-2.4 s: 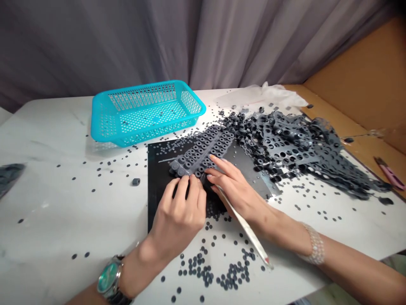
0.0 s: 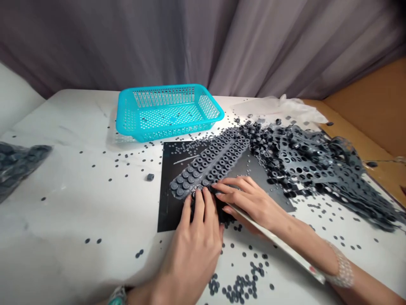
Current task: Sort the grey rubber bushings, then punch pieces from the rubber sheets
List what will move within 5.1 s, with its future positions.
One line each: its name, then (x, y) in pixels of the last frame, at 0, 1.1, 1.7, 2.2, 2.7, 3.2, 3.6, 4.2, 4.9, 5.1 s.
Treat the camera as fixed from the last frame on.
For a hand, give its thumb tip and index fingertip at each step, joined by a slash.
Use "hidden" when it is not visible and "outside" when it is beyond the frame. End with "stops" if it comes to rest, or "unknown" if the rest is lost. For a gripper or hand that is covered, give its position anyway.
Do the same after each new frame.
white-handled pick tool: (273, 239) (278, 191) (261, 231) (250, 212) (262, 215) (243, 218) (243, 217) (238, 217) (239, 203) (237, 205)
left hand: (221, 227)/(216, 200) (226, 228)/(221, 199) (227, 226)/(217, 200) stops
right hand: (225, 206)/(217, 200) (253, 164)/(250, 157) (221, 201)/(214, 195) (230, 180)/(222, 177) (223, 188)/(216, 183) (211, 193)/(203, 187) (211, 192)/(203, 187) (207, 191)/(201, 188) (208, 181)/(199, 177) (205, 185)/(196, 179)

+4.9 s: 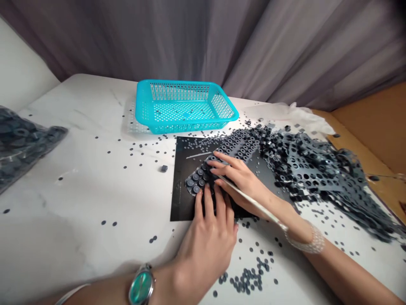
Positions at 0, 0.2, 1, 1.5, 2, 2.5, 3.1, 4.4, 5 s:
white-handled pick tool: (251, 201) (248, 202) (252, 181) (246, 210) (247, 187) (257, 217) (248, 200) (260, 238) (293, 233)
left hand: (237, 223)/(228, 195) (237, 223)/(228, 195) (238, 224)/(229, 194) (237, 223)/(227, 197) (237, 224)/(228, 195) (237, 223)/(227, 199) (238, 223)/(229, 194) (234, 230)/(230, 208) (235, 239)/(234, 215)
right hand: (220, 177)/(211, 173) (216, 181)/(208, 175) (224, 161)/(218, 155) (213, 188)/(204, 182) (221, 164)/(213, 156) (220, 194)/(211, 189) (229, 173)/(217, 166) (229, 202)/(219, 199) (243, 202)/(233, 195)

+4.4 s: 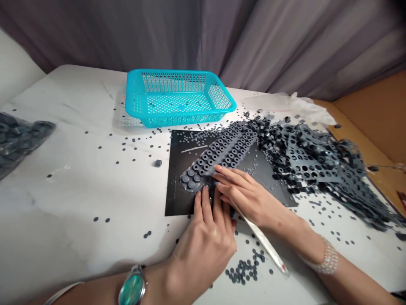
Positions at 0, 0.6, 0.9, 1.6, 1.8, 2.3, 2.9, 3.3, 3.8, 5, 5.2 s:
white-handled pick tool: (256, 231) (290, 226) (292, 241) (264, 222) (282, 193) (272, 242) (253, 238) (272, 240) (272, 240) (281, 254) (265, 252)
left hand: (231, 223)/(226, 202) (232, 232)/(231, 208) (232, 231)/(229, 211) (228, 230)/(230, 205) (229, 230)/(231, 203) (232, 236)/(229, 216) (230, 239)/(232, 216) (233, 241)/(233, 218) (234, 241)/(233, 216) (235, 243)/(231, 221) (236, 242)/(231, 217)
right hand: (225, 196)/(215, 193) (239, 195)/(229, 189) (238, 210)/(229, 201) (246, 184)/(235, 176) (261, 162)/(257, 151) (224, 210)/(215, 200) (216, 204)/(210, 198) (222, 209)/(214, 201) (224, 209)/(215, 202) (229, 215)/(221, 208) (226, 213)/(215, 204)

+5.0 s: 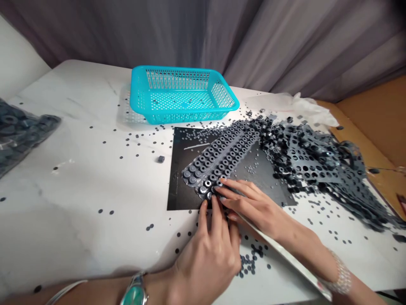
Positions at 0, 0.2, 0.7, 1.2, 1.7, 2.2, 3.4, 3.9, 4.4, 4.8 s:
white-handled pick tool: (279, 249) (263, 248) (280, 194) (256, 212) (243, 218) (248, 184) (233, 207) (242, 178) (240, 203) (229, 210)
left hand: (235, 238)/(231, 218) (235, 238)/(231, 214) (237, 238)/(236, 208) (241, 227)/(229, 200) (240, 229)/(226, 200) (241, 229)/(233, 193) (241, 229)/(228, 198) (241, 228)/(232, 194) (240, 228)/(230, 200) (239, 230)/(228, 203)
right hand: (230, 212)/(221, 205) (226, 209)/(216, 201) (246, 168)/(240, 161) (215, 189)/(205, 184) (209, 190)/(203, 187) (224, 157)/(215, 149) (204, 177)/(196, 175) (212, 161)/(205, 154) (202, 187)/(192, 182) (198, 184)/(191, 184)

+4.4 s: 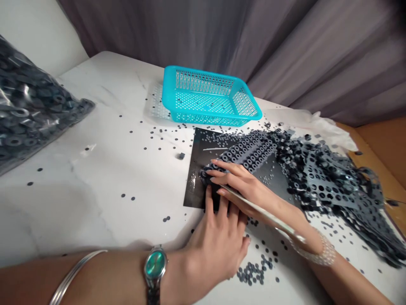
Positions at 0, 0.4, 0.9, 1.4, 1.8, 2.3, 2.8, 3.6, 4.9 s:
white-handled pick tool: (259, 210) (248, 215) (247, 178) (276, 218) (266, 226) (252, 228) (292, 181) (268, 180) (269, 245)
left hand: (251, 235)/(241, 207) (250, 237)/(239, 209) (251, 235)/(245, 201) (250, 234)/(241, 204) (249, 235)/(239, 211) (249, 237)/(237, 209) (252, 232)/(247, 199) (218, 164)/(219, 151) (228, 231)/(223, 193)
right hand: (221, 189)/(210, 182) (217, 184)/(209, 184) (224, 154)/(214, 150) (232, 194)/(221, 186) (225, 200)/(214, 192) (223, 194)/(212, 190) (256, 154)/(249, 147) (255, 158)/(253, 153) (234, 205)/(226, 198)

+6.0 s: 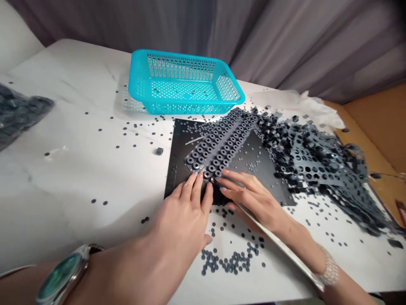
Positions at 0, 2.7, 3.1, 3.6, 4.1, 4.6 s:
white-handled pick tool: (276, 241) hidden hidden (308, 147) (288, 160) (306, 167)
long grey rubber bushing sheet: (223, 142) (228, 142) (222, 143) (221, 152) (201, 166) (207, 166)
left hand: (208, 234)/(210, 184) (213, 179)/(204, 180) (199, 179)/(197, 185) (180, 175)/(181, 171) (240, 137)/(239, 140) (253, 132)/(258, 113)

